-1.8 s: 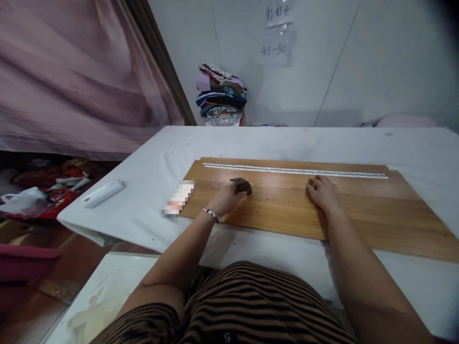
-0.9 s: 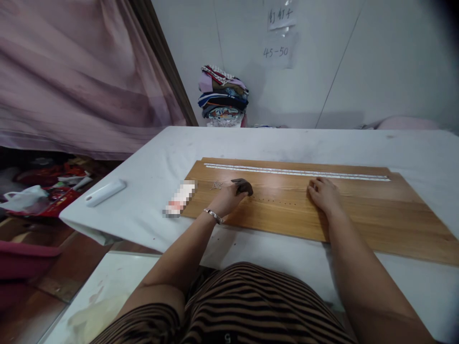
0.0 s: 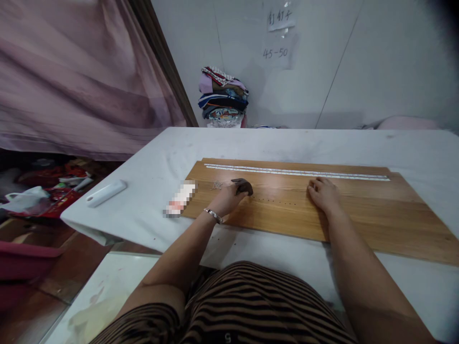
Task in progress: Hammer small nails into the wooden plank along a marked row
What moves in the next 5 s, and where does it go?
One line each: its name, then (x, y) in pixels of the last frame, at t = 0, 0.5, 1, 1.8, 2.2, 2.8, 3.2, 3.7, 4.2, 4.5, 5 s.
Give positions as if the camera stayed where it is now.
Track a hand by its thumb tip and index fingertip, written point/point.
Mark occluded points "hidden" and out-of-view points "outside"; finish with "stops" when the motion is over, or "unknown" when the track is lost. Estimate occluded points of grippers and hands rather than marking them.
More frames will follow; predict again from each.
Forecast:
claw hammer with yellow and black handle: (244, 186) (243, 187) (243, 188) (221, 209) (273, 208) (306, 237) (289, 250) (284, 249) (276, 248) (274, 247) (274, 245)
left hand: (247, 192)/(253, 195) (247, 193)/(253, 195) (246, 193)/(252, 196) (249, 175)/(246, 175) (268, 160)/(265, 158) (266, 241)/(269, 245) (293, 276)/(287, 271) (223, 178)/(229, 179) (241, 193)/(244, 193) stops
right hand: (310, 186)/(307, 183) (309, 186)/(307, 184) (310, 186)/(307, 185) (294, 184)/(288, 179) (261, 185)/(265, 163) (286, 192)/(291, 196) (261, 207)/(263, 204) (256, 211)/(257, 199) (253, 210)/(255, 198) stops

